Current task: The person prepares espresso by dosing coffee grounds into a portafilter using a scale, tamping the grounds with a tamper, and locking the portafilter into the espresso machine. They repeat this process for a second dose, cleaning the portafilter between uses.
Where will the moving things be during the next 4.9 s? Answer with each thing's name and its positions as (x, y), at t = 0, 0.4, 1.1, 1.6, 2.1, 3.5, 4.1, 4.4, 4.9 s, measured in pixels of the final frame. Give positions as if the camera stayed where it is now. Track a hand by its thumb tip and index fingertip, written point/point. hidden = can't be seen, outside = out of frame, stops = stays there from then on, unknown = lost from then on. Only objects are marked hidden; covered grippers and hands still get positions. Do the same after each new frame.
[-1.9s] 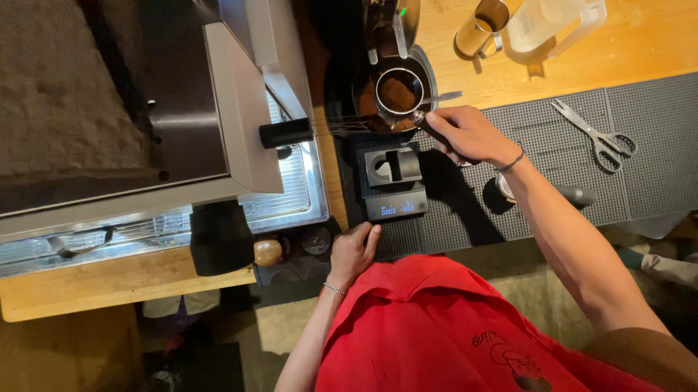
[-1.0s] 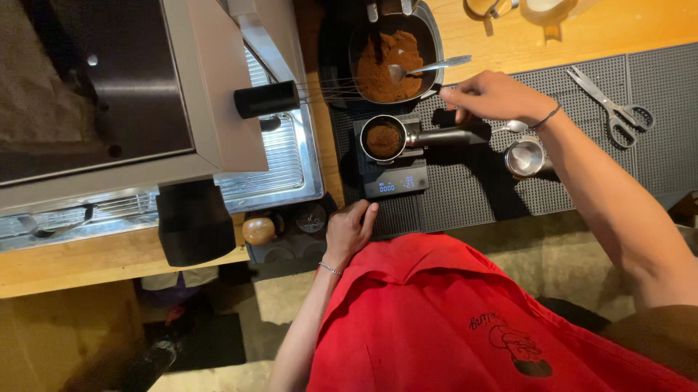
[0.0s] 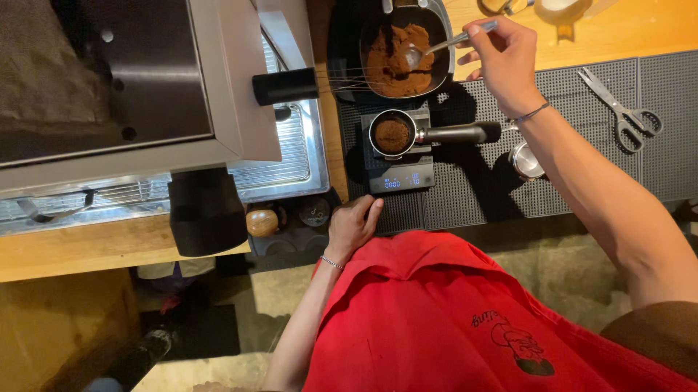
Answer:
steel portafilter with black handle: (422, 134) (422, 134) (422, 134) (422, 134) (422, 134) (420, 133) (411, 159) (337, 257) (332, 269)
black metal dosing ring: (392, 133) (392, 133) (392, 133) (392, 133) (392, 133) (392, 131) (388, 140) (328, 236) (325, 249)
long metal spoon: (447, 44) (450, 78) (465, 56) (448, 39) (460, 65) (438, 58) hidden hidden hidden
left hand: (379, 203)/(369, 214) (380, 203)/(368, 214) (380, 204)/(369, 214) (379, 204)/(367, 215) (380, 203)/(369, 214) (370, 220)/(362, 237) (338, 259)/(334, 268) (333, 280)/(336, 267) (321, 290)/(327, 284)
right hand: (471, 28)/(465, 32) (485, 56)/(478, 61) (502, 39)/(495, 45) (475, 17)/(469, 22) (501, 35)/(497, 44) (454, 163)/(449, 128) (413, 190)/(425, 177) (340, 271)/(347, 283) (334, 279)/(341, 272)

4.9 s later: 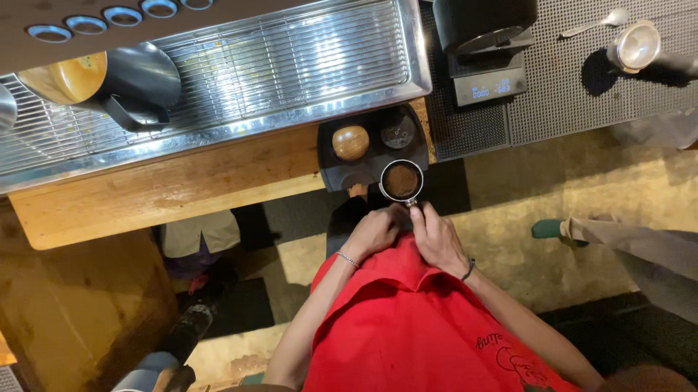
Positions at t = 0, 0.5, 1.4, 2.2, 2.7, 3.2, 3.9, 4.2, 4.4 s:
steel portafilter with black handle: (410, 200) (410, 201) (405, 206) (398, 201) (395, 202) (396, 202) (398, 200) stops
black metal dosing ring: (401, 180) (402, 180) (405, 186) (434, 157) (452, 138) stops
round black coffee distributor: (397, 132) (397, 132) (397, 132) (396, 134) (403, 180) (401, 183) (394, 130) (400, 131) (400, 131)
left hand: (399, 224)/(402, 220) (426, 248)/(425, 218) (425, 222)/(422, 234) (422, 222)/(414, 238) (420, 224)/(412, 238) (419, 223)/(411, 240) (421, 218)/(413, 235) (427, 229)/(418, 235) (433, 261)/(408, 223)
right hand: (416, 209)/(416, 206) (411, 203)/(413, 211) (400, 217)/(404, 170) (384, 159)/(385, 119) (426, 195)/(390, 190) (406, 211)/(388, 180) (390, 152)/(382, 113) (416, 210)/(425, 206) (392, 222)/(392, 220)

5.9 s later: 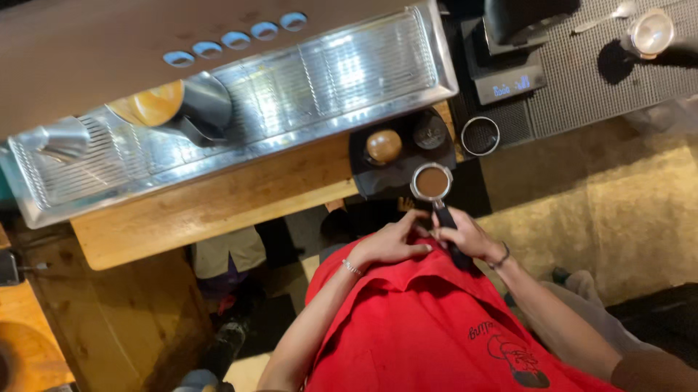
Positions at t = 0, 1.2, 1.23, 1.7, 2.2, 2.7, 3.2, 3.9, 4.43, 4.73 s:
steel portafilter with black handle: (437, 203) (440, 198) (438, 197) (442, 204) (442, 198) (435, 194) (410, 200) (242, 77) (211, 77) (216, 89)
tamper with wooden knob: (383, 146) (435, 181) (431, 181) (427, 177) (385, 156) (376, 149) stops
left hand: (431, 251)/(431, 220) (462, 220)/(460, 237) (462, 221)/(460, 237) (463, 229)/(460, 242) (463, 221)/(461, 232) (464, 227)/(455, 217) (442, 255)/(363, 194) (199, 301)/(230, 282) (178, 160)/(132, 134) (161, 24)/outside
right hand: (434, 237)/(434, 233) (430, 186)/(437, 187) (430, 187)/(437, 187) (421, 184)/(427, 187) (389, 164)/(372, 158) (427, 224)/(433, 222) (413, 234)/(412, 231) (196, 102)/(228, 96) (184, 108)/(203, 89) (245, 111)/(224, 94)

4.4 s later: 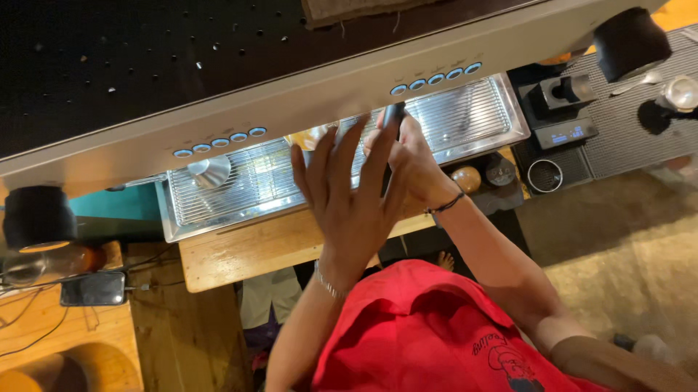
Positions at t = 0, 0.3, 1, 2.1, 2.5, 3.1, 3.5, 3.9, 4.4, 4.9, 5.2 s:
steel portafilter with black handle: (395, 112) (397, 122) (402, 143) stops
steel portafilter with black handle: (684, 96) (684, 96) (684, 96) (684, 96) (684, 96) (685, 112) (653, 140) (636, 103) (587, 86) (593, 88) (593, 88)
black metal dosing ring: (544, 175) (544, 175) (544, 175) (544, 175) (544, 175) (575, 178) (665, 120) (612, 96) (568, 91) stops
left hand: (405, 155)/(388, 134) (423, 68)/(420, 46) (395, 93)/(374, 55) (426, 109)/(383, 88) (621, 171)/(620, 150) (587, 199)/(574, 159) (671, 146)/(667, 96) (651, 132)/(631, 113) (598, 179)/(609, 137) (594, 190)/(605, 143) (574, 191)/(607, 152)
right hand: (368, 134)/(383, 121) (394, 142)/(371, 132) (406, 149)/(396, 166) (563, 200)/(559, 203) outside (692, 125)/(697, 122) (672, 152)/(680, 145) (642, 109)/(636, 106) (603, 78)/(598, 74) (671, 38)/(647, 40) (659, 44)/(645, 49)

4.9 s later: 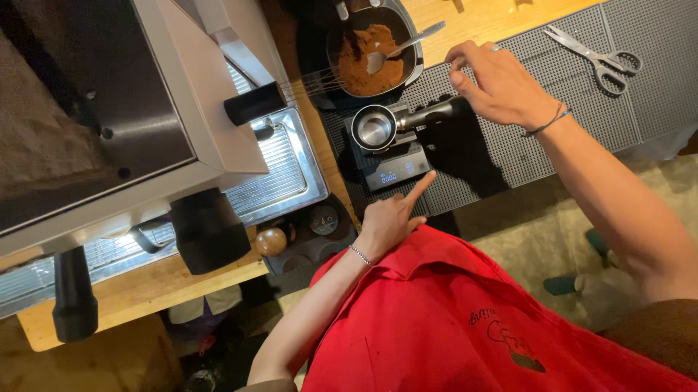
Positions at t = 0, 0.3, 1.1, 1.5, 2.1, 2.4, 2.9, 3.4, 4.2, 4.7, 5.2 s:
steel portafilter with black handle: (402, 121) (402, 121) (402, 121) (402, 123) (377, 28) (367, 17) (361, 4) (361, 9) stops
black metal dosing ring: (373, 127) (373, 127) (373, 127) (375, 127) outside outside outside outside stops
left hand: (427, 221)/(431, 175) (411, 220)/(432, 184) (410, 222)/(430, 184) (406, 225)/(430, 182) (405, 226)/(427, 188) (403, 227)/(426, 186) (403, 227)/(424, 189) (405, 231)/(426, 190) (411, 234)/(424, 194) (410, 229)/(429, 187) (411, 236)/(427, 199)
right hand: (451, 77)/(451, 64) (458, 72)/(453, 73) (434, 124)/(430, 92) (429, 147)/(435, 128) (392, 78)/(403, 87) (375, 44)/(377, 66) (365, 30)/(362, 50) (363, 30)/(364, 52) (394, 69)/(394, 72) (418, 307)/(405, 313) unknown

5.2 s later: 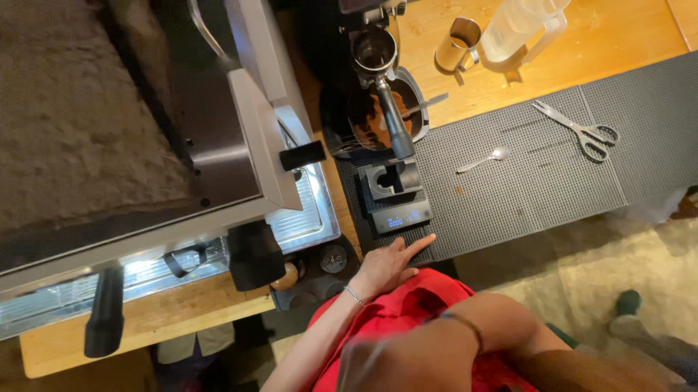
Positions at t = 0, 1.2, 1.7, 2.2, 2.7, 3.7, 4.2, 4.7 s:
left hand: (417, 274)/(433, 239) (205, 310)/(230, 305) (211, 294)/(235, 307) (212, 294)/(235, 306) (214, 292)/(234, 305) (215, 290)/(237, 305) stops

